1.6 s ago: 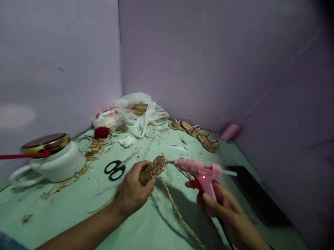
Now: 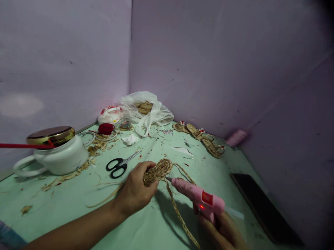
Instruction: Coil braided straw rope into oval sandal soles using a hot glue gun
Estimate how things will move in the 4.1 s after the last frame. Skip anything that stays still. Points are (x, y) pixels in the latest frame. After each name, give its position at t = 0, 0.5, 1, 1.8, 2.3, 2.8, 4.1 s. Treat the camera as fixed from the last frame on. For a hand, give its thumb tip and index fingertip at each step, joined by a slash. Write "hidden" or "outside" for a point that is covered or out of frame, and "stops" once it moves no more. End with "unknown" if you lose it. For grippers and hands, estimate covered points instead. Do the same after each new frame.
pink hot glue gun: hidden hidden (208, 193) (209, 193) (209, 192) (211, 190) (219, 163)
coiled straw sole with braided rope tail: (158, 172) (158, 172) (158, 171) (158, 171) (157, 172) (158, 173) (161, 190)
left hand: (154, 180)/(154, 166) (154, 180)/(154, 166) (154, 179)/(154, 166) (153, 179)/(153, 166) (154, 180)/(154, 166) (154, 179)/(154, 166) (152, 195)/(158, 185)

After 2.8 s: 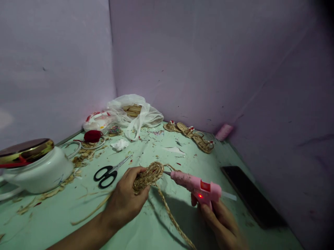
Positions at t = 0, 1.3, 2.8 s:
pink hot glue gun: (200, 188) (206, 159) (195, 159)
coiled straw sole with braided rope tail: (149, 177) (152, 195) (157, 204)
left hand: (145, 184)/(145, 171) (143, 202)/(148, 190) (147, 210)/(154, 197)
right hand: (201, 207)/(193, 203) (205, 162)/(205, 173) (176, 209)/(174, 212)

